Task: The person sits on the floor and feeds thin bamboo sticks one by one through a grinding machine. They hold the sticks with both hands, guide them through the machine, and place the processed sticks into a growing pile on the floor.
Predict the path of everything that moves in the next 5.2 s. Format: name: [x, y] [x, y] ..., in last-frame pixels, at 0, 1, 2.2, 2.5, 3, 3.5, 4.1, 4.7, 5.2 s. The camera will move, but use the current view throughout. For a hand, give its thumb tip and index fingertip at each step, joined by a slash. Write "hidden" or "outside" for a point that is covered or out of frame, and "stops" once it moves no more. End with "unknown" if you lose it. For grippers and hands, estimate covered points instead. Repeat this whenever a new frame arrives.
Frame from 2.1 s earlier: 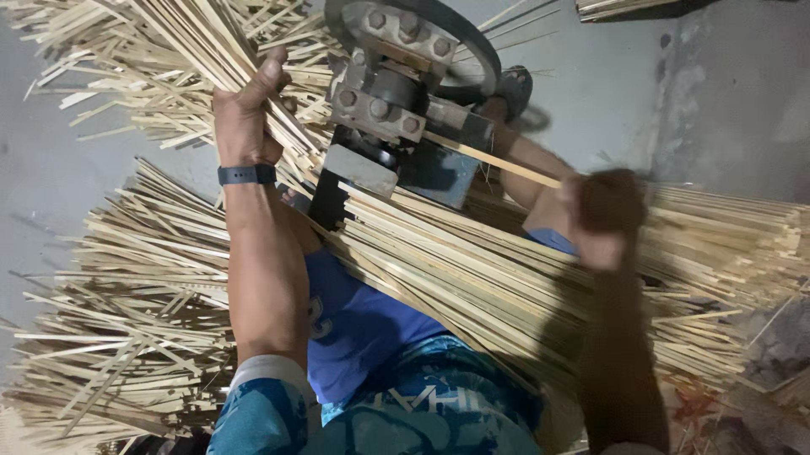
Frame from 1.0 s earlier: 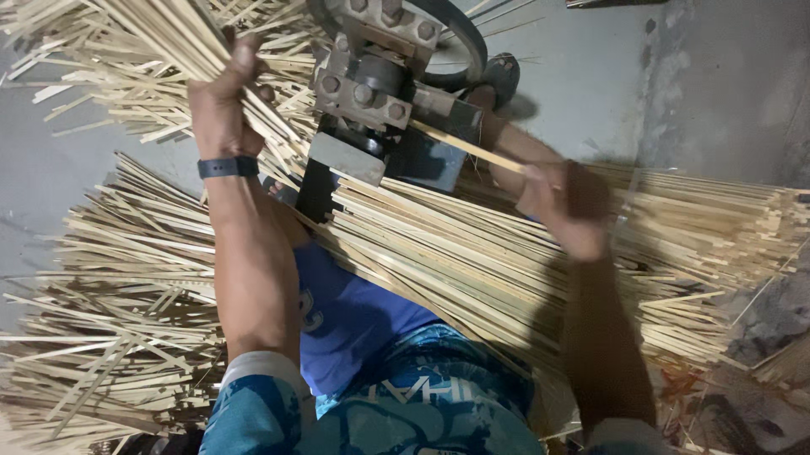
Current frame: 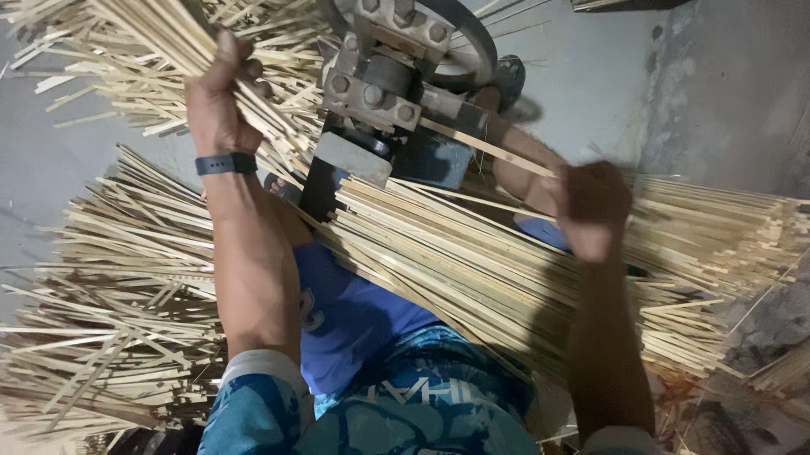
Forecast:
bundle of bamboo sticks: [196, 51] [173, 55] [190, 45] [197, 46] [198, 54] [221, 65] [246, 67] [255, 66] [268, 62]
thin bamboo stick: hidden hidden hidden hidden hidden [504, 214] [516, 203] [547, 191] [489, 139]
left hand: [230, 38]/[241, 41] [191, 32]/[210, 44] [204, 23]/[220, 39] [234, 42]/[243, 44] [238, 43]/[244, 45] [257, 58]/[256, 48] [281, 56]/[289, 62] [295, 56]/[293, 53] [309, 51]/[300, 38]
right hand: [552, 176]/[555, 173] [560, 184]/[563, 188] [508, 204]/[517, 203] [499, 207]/[503, 200] [529, 207]/[537, 206] [498, 213]/[502, 209] [525, 188]/[529, 183] [567, 190]/[567, 196] [501, 166]/[511, 160]

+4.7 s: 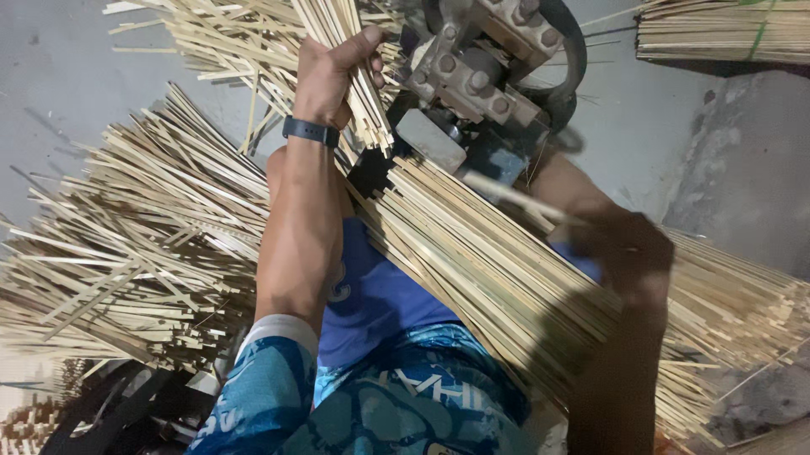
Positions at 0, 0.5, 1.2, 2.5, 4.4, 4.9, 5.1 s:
bundle of bamboo sticks: [335, 35] [346, 34] [313, 42] [304, 42] hidden [279, 48] [197, 47]
thin bamboo stick: [576, 224] [540, 159] hidden hidden hidden hidden hidden
left hand: [376, 35]/[373, 32] [389, 33]/[382, 19] [311, 14]/[315, 10] outside unknown
right hand: [598, 227]/[595, 233] [547, 187]/[556, 183] [613, 230]/[616, 226] [516, 243]/[522, 238] [498, 235]/[508, 219] [504, 237]/[512, 221] [507, 235]/[515, 219]

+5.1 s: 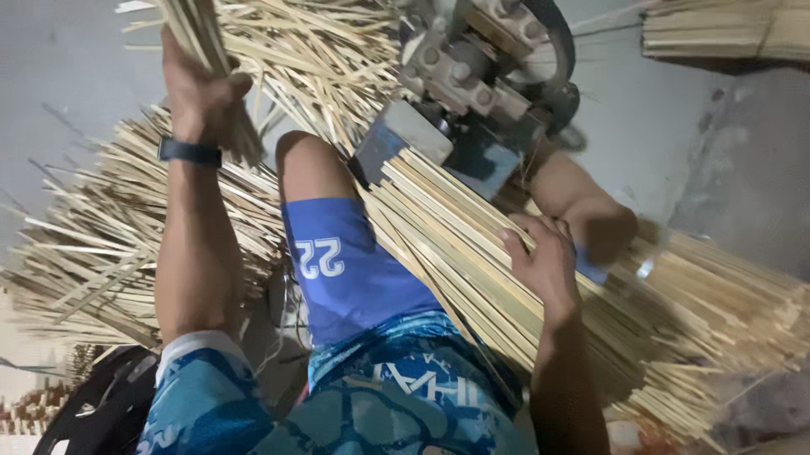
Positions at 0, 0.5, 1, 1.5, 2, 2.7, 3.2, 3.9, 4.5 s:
bundle of bamboo sticks: [202, 44] [121, 140] [106, 80] [699, 333] [666, 431] hidden hidden hidden hidden
thin bamboo stick: hidden hidden hidden hidden hidden hidden hidden [498, 239] [567, 220]
left hand: [247, 77]/[183, 14] [223, 198]/[162, 185] [247, 196]/[188, 164] [506, 341]/[561, 245] [409, 292]/[459, 212] [271, 62]/[264, 36] [256, 55]/[252, 45] [276, 46]/[272, 40] [294, 25]/[296, 27]
right hand: [505, 233]/[513, 217] [518, 230]/[527, 217] [498, 242]/[527, 205] [697, 345]/[727, 309] [644, 410]/[638, 407] [623, 275]/[627, 249] [454, 220]/[464, 211] [475, 230]/[476, 221] [564, 228]/[565, 212]

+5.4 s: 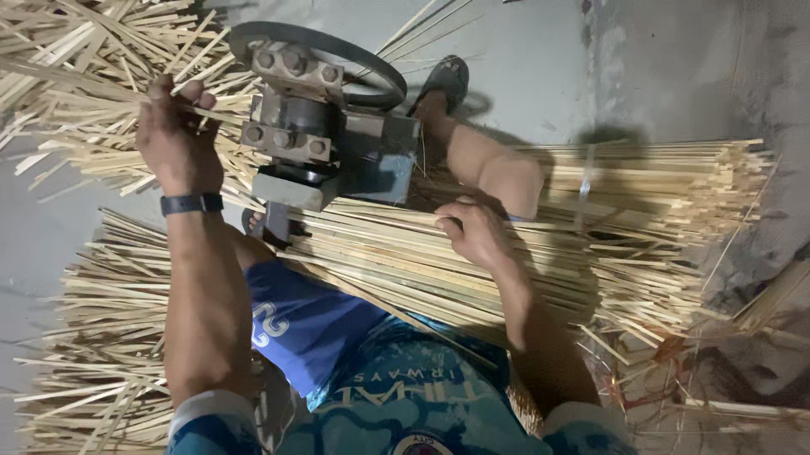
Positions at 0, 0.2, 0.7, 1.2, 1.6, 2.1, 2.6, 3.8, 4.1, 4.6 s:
bundle of bamboo sticks: hidden hidden [122, 110] [139, 104] [130, 97] [131, 100] [148, 110] [145, 98] [108, 98] [104, 121]
thin bamboo stick: [139, 99] [117, 103] hidden hidden hidden hidden hidden hidden hidden hidden
thin bamboo stick: [456, 219] [460, 215] [492, 181] [299, 135] [142, 101] hidden hidden hidden hidden hidden
thin bamboo stick: hidden hidden hidden hidden hidden [463, 214] [494, 198] [145, 100] hidden hidden
left hand: [149, 87]/[168, 81] [96, 85]/[115, 73] [138, 112]/[168, 111] [168, 92]/[192, 92] [134, 87]/[165, 85] [116, 93]/[156, 89] [142, 94]/[175, 95] [157, 89]/[184, 95] [104, 86]/[139, 85] [98, 113]/[129, 108]
right hand: [438, 222]/[437, 210] [440, 220]/[439, 208] [508, 173]/[507, 173] [444, 190]/[462, 173] [443, 215]/[442, 211] [451, 214]/[450, 211] [502, 196]/[504, 196] [436, 221]/[437, 212] [444, 203]/[442, 205] [401, 225]/[397, 222]

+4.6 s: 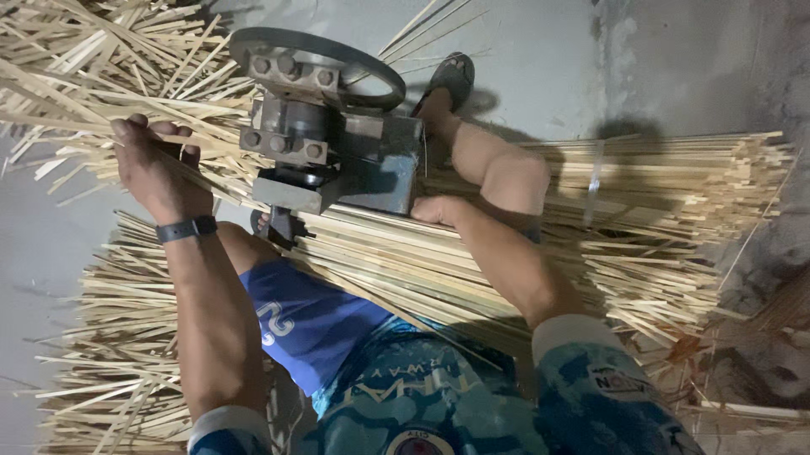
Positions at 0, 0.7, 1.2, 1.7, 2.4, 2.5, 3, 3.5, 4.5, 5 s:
bundle of bamboo sticks: [114, 126] [118, 133] [123, 125] [130, 127] [124, 124] [132, 122] [126, 138] [138, 128] [172, 111] [130, 105]
thin bamboo stick: hidden hidden hidden hidden hidden hidden hidden [446, 213] [374, 149] [146, 111]
left hand: [108, 119]/[138, 114] [109, 121]/[138, 116] [112, 116]/[146, 112] [120, 117]/[155, 113] [117, 115]/[150, 109] [120, 112]/[153, 106] [123, 127]/[158, 123] [135, 126]/[169, 118] [172, 91]/[200, 91] [120, 99]/[159, 89]
right hand: [406, 224]/[404, 221] [397, 228]/[398, 225] [397, 229]/[400, 227] [396, 230]/[402, 228] [407, 226]/[414, 224] [411, 231]/[416, 226] [407, 219]/[405, 227] [422, 211]/[432, 212] [450, 183]/[457, 167] [464, 215]/[461, 209]

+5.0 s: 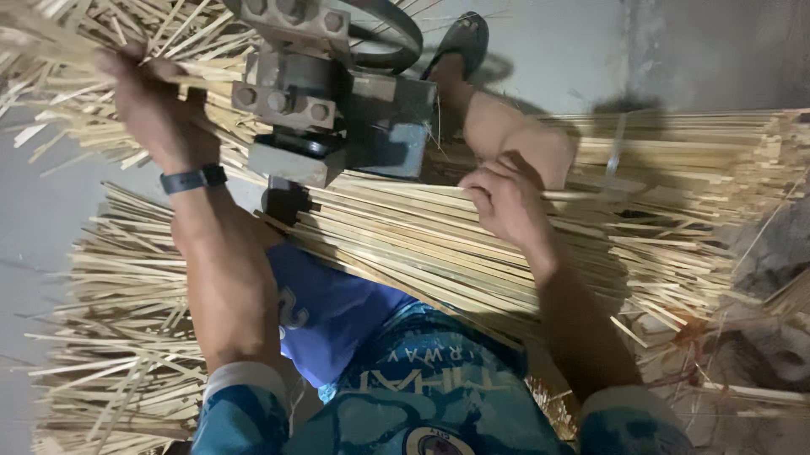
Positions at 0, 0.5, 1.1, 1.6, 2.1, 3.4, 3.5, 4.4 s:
bundle of bamboo sticks: [108, 61] [136, 65] [144, 71] [116, 69] [146, 73] [150, 87] [144, 90] [155, 84]
thin bamboo stick: [487, 191] [488, 144] [132, 57] hidden hidden hidden hidden hidden
thin bamboo stick: hidden hidden [477, 191] [482, 194] [468, 135] hidden hidden hidden
thin bamboo stick: hidden hidden hidden hidden hidden [500, 186] [524, 183] [184, 71]
left hand: [95, 53]/[140, 44] [133, 44]/[173, 58] [124, 48]/[167, 47] [82, 56]/[127, 36] [146, 41]/[170, 50] [107, 60]/[144, 59] [101, 63]/[136, 57] [132, 50]/[167, 60]
right hand: [474, 190]/[472, 184] [495, 149]/[492, 140] [449, 186]/[447, 178] [463, 195]/[466, 189] [470, 148]/[473, 133] [485, 177]/[486, 175] [502, 163]/[509, 157] [495, 168]/[498, 160]

